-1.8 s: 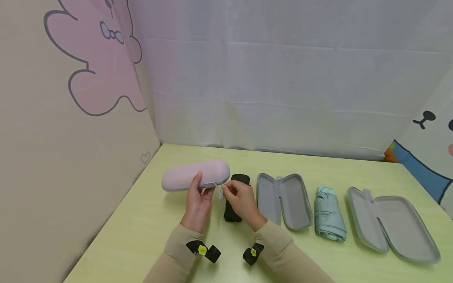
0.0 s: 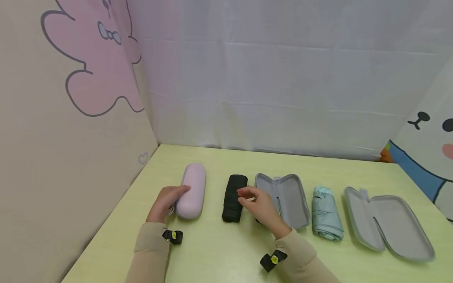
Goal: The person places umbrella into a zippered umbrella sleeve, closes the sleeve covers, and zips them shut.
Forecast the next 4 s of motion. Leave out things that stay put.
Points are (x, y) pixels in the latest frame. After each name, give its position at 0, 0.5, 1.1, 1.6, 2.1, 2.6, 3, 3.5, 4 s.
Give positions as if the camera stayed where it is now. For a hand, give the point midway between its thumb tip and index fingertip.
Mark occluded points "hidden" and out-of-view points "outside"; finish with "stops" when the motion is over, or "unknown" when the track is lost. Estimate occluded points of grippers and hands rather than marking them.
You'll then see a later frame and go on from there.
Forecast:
folded black umbrella: (234, 198) (234, 198) (234, 198) (235, 198) (236, 198) (238, 197) (236, 194) (233, 188) (234, 182)
left hand: (185, 189) (186, 184) (216, 182) (226, 192) (231, 196) (234, 197) (231, 190) (228, 182) (229, 177)
right hand: (237, 196) (281, 187) (303, 191) (301, 196) stops

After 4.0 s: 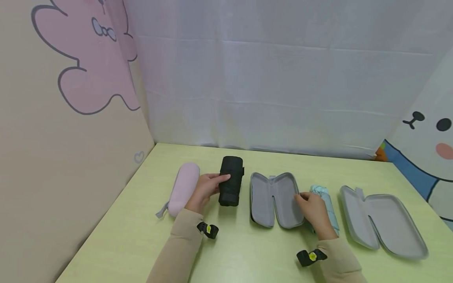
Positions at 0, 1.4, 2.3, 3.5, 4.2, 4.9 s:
folded black umbrella: (231, 181) (258, 188) (259, 196) (257, 199) stops
black zippered case with gray lining: (276, 200) (276, 201) (275, 200) (274, 201) (271, 200) (267, 199)
left hand: (225, 176) (253, 183) (257, 191) (249, 194) (248, 190) (247, 188)
right hand: (295, 195) (295, 195) (295, 196) (294, 194) (289, 191) (277, 189)

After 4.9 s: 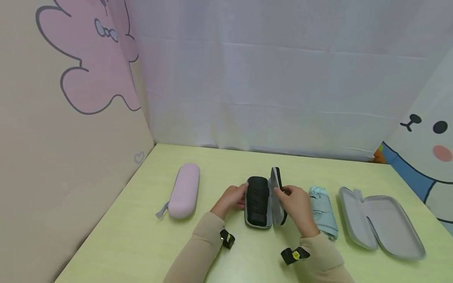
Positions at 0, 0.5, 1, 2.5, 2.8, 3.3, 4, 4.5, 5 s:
black zippered case with gray lining: (267, 200) (262, 200) (259, 200) (258, 201) (258, 195) (257, 187) (255, 186) stops
left hand: (247, 189) (246, 189) (247, 189) (248, 192) (252, 186) (252, 180) stops
right hand: (277, 189) (264, 194) (252, 197) (264, 203) (265, 197) (274, 181) (270, 179) (275, 180) (273, 183)

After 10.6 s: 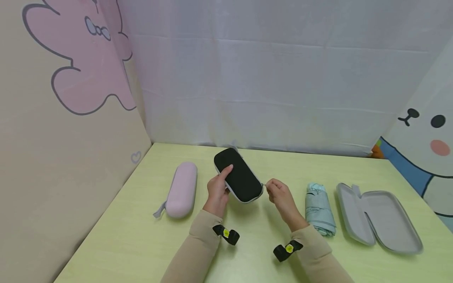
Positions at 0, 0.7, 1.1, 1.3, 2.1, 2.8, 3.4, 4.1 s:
black zippered case with gray lining: (238, 175) (234, 173) (231, 172) (233, 173) (234, 172) (230, 170) (229, 170) hidden
left hand: (230, 168) (226, 167) (223, 165) (223, 165) (223, 166) (218, 166) (218, 165) unknown

